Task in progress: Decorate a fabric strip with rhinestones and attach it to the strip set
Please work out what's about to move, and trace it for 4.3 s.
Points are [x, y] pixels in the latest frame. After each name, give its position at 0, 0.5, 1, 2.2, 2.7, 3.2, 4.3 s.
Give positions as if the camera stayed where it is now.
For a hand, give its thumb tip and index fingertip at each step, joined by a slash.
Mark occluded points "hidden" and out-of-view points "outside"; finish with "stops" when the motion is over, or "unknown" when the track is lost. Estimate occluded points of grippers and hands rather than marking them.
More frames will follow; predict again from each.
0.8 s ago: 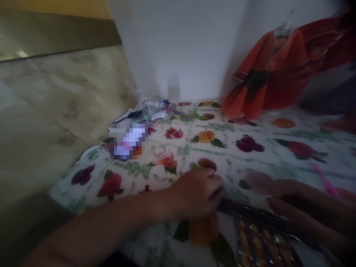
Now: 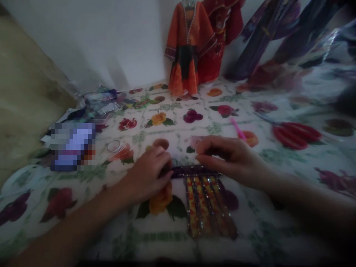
dark fabric band with rhinestone-edged patterned strips: [205, 195] [207, 198] [213, 197] [209, 187] [210, 191] [206, 185] [206, 185]
left hand: [170, 171]/[169, 169] [176, 162]/[176, 161] [194, 152]/[194, 150] [188, 151]/[185, 156] [184, 143]/[181, 149] [192, 151]/[186, 156] [192, 149]/[185, 153]
right hand: [199, 159]/[202, 161] [197, 166]/[196, 167] [204, 165]/[203, 163] [201, 159]/[201, 156] [199, 164]/[194, 149] [201, 155]/[193, 126] [202, 153]/[195, 130]

